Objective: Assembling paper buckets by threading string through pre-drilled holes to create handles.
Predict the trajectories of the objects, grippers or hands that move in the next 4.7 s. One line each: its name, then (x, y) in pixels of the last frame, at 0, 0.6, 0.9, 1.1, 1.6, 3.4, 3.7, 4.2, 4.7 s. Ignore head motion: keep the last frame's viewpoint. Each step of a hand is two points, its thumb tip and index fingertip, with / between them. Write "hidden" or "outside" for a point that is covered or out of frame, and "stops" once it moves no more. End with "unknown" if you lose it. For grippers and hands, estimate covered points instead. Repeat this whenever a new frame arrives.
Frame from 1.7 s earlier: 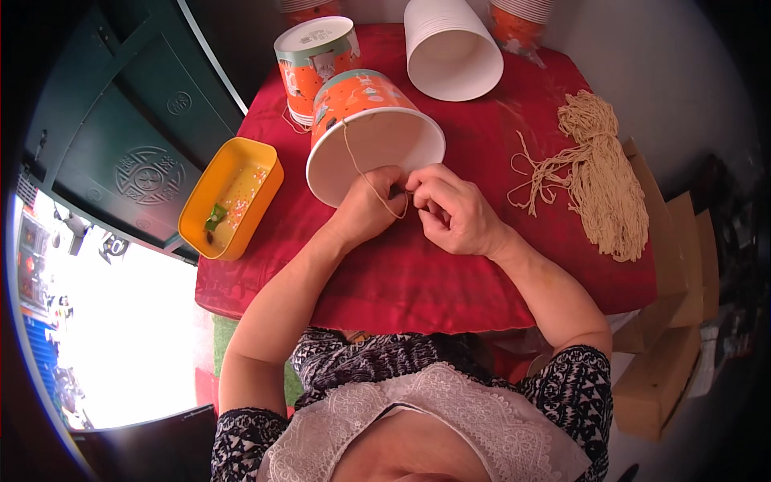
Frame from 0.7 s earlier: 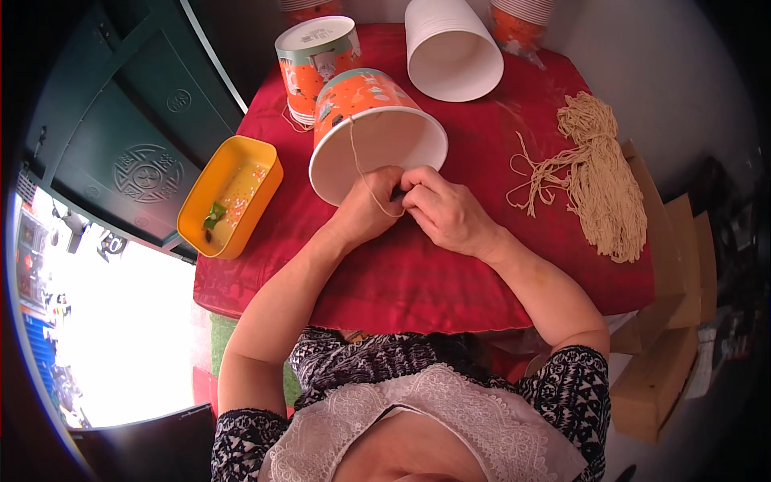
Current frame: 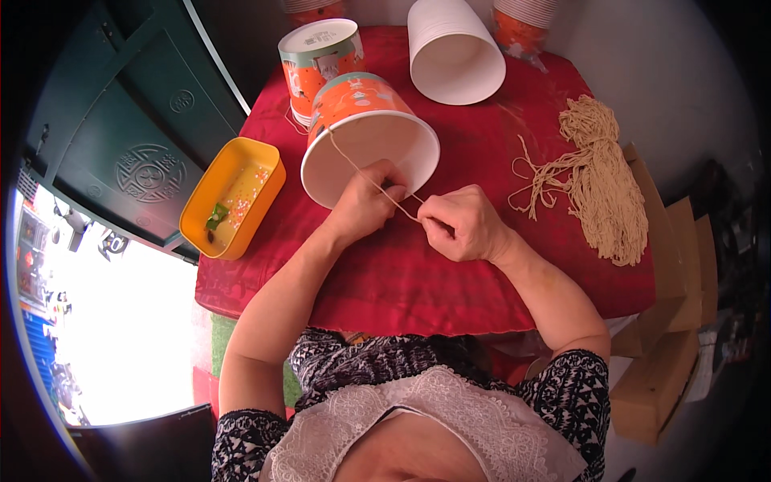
left hand: (403, 193)/(403, 191) (419, 184)/(419, 189) (418, 184)/(417, 189) (414, 182)/(412, 187) (414, 186)/(411, 189) (407, 194)/(401, 189) stops
right hand: (431, 213)/(433, 214) (431, 188)/(435, 173) (426, 193)/(427, 178) (428, 190)/(429, 186) (423, 192)/(422, 188) (419, 188)/(425, 189) (420, 187)/(425, 186) (420, 188)/(425, 186) (419, 194)/(423, 189)

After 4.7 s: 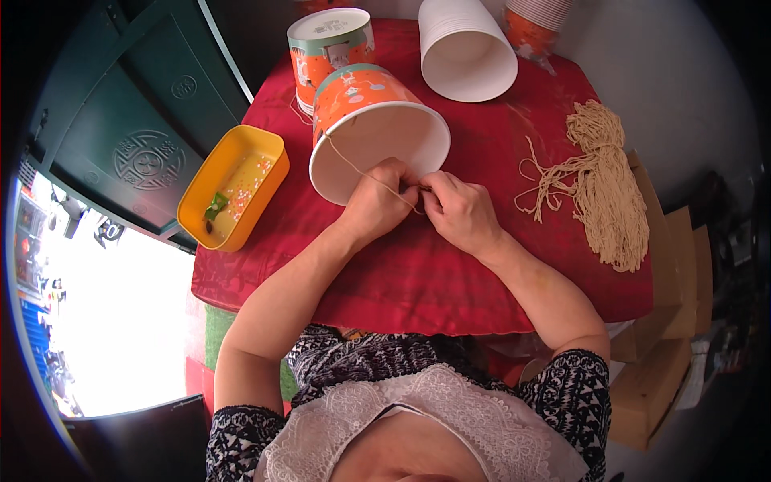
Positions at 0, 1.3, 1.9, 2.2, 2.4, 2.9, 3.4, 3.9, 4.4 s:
orange paper bucket: (376, 129) (381, 128) (376, 129) (374, 128) (373, 129) (366, 128) (401, 123) (426, 97) (387, 95)
beige string: (390, 189) (394, 190) (392, 187) (392, 185) (393, 186) (376, 185) (404, 209) (424, 206) (418, 191)
left hand: (411, 190)/(411, 186) (411, 191)/(408, 187) (407, 185)/(400, 188) (405, 184)/(398, 188) (404, 183)/(398, 187) (380, 166)/(375, 171) (418, 210)/(418, 211) (345, 117)/(374, 127) (342, 109)/(367, 107)
right hand: (428, 191)/(432, 186) (429, 186)/(430, 187) (434, 190)/(436, 192) (436, 190)/(434, 189) (436, 191)/(432, 190) (427, 203)/(422, 201) (449, 165)/(451, 187) (474, 144)/(467, 159) (468, 148)/(468, 145)

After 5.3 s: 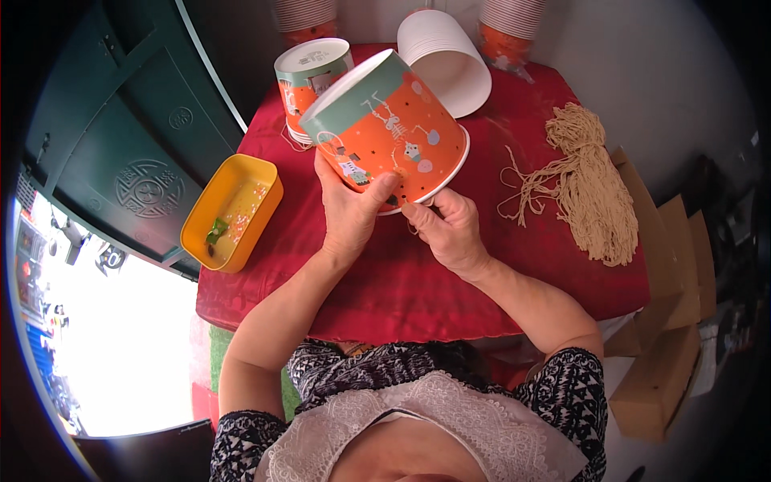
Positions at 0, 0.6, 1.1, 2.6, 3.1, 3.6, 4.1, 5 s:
orange paper bucket: (388, 130) (400, 141) (380, 138) (219, 106) (217, 69) (269, 44) (300, 49) (316, 75)
beige string: (412, 228) (423, 207) (430, 191) (293, 148) (271, 96) (284, 103) (297, 111) (316, 134)
left hand: (395, 170)/(347, 140) (368, 163)/(366, 144) (334, 145)/(363, 138) (219, 134)/(189, 122) (221, 72)/(188, 82) (280, 48)/(237, 53) (313, 59)/(256, 47) (328, 95)/(272, 61)
right hand: (404, 210)/(403, 204) (389, 225)/(388, 213) (469, 149)/(474, 134) (438, 170)/(445, 176) (414, 206)/(418, 205) (418, 210)/(421, 208) (417, 212)/(420, 209) unknown

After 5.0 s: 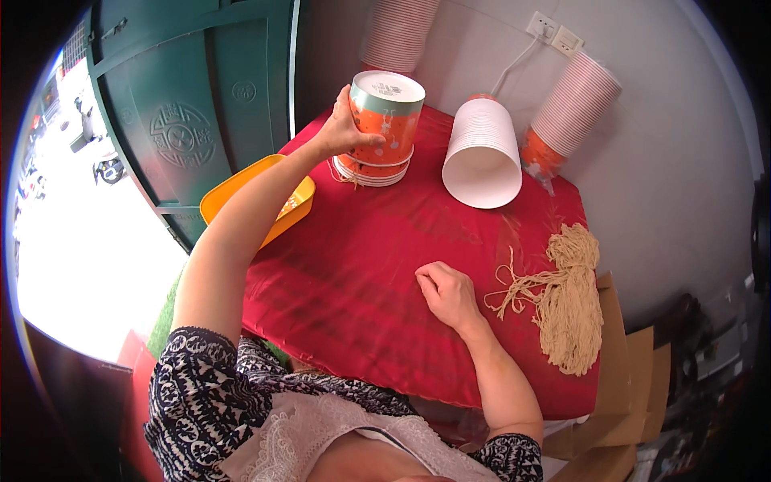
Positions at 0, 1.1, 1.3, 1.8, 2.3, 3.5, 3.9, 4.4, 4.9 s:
left hand: (384, 142)/(349, 86) (382, 154)/(357, 99) (381, 154)/(357, 99) (383, 141)/(361, 105) outside outside outside/(460, 478) (446, 309)/(493, 282) (409, 223)/(415, 217)

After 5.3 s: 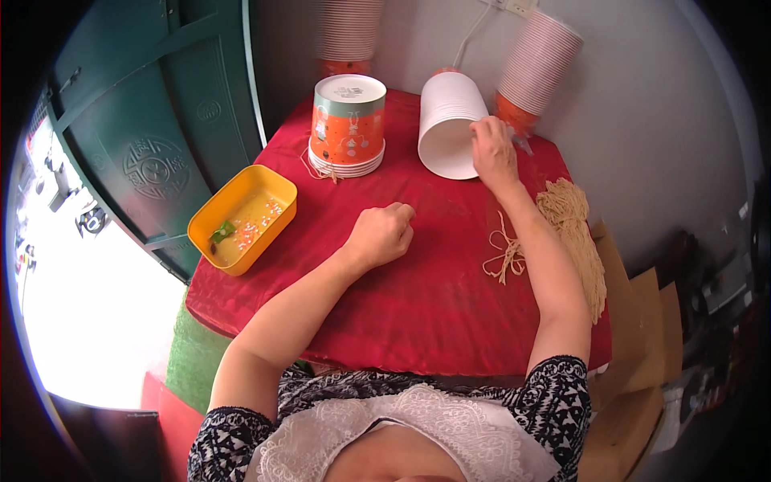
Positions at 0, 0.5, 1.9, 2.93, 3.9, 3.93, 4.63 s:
orange paper bucket: (453, 148) (453, 147) (412, 209) (408, 206) (417, 214) stops
left hand: (405, 226)/(405, 220) (405, 230)/(402, 225) (346, 176)/(349, 168) (350, 178)/(351, 176) (342, 189)/(354, 181) (346, 194)/(359, 186) (411, 284)/(421, 283)
right hand: (476, 135)/(474, 129) (477, 117)/(475, 115) (475, 179)/(474, 198) (493, 223)/(495, 218) (472, 234)/(474, 230) stops

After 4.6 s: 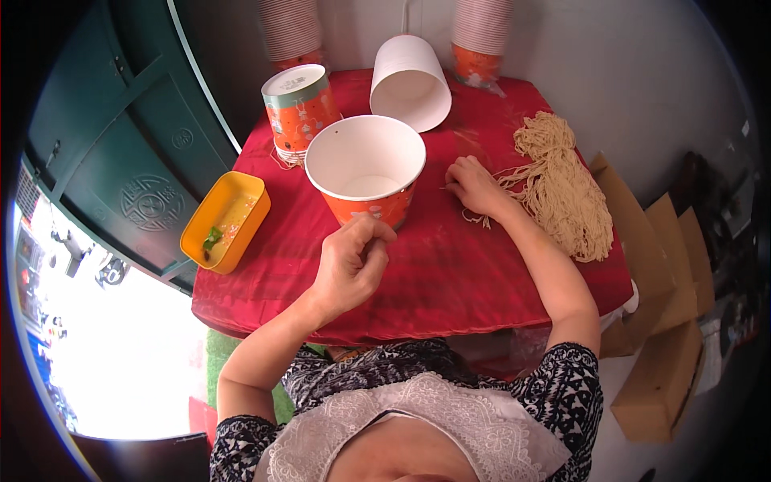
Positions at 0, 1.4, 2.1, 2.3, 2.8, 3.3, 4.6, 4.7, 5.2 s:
orange paper bucket: (365, 172) (365, 172) (365, 172) (365, 172) (365, 172) (364, 167) (332, 170) (331, 184) (338, 177)
beige string: (501, 172) (397, 240) (416, 204) (414, 201) (405, 189) (480, 200) (460, 214) stops
left hand: (377, 243)/(386, 240) (381, 233)/(380, 242) (361, 229)/(358, 240) (362, 230)/(359, 241) (354, 189)/(352, 192) (390, 178)/(384, 184) (368, 204)/(363, 209) (369, 210)/(365, 215) (380, 209)/(379, 214)
right hand: (450, 187)/(452, 183) (407, 244)/(418, 242) (423, 212)/(436, 218) (420, 211)/(434, 217) (409, 190)/(419, 201) (409, 190)/(414, 196) (379, 200)/(384, 218) (380, 202)/(385, 215) (390, 198)/(396, 204)

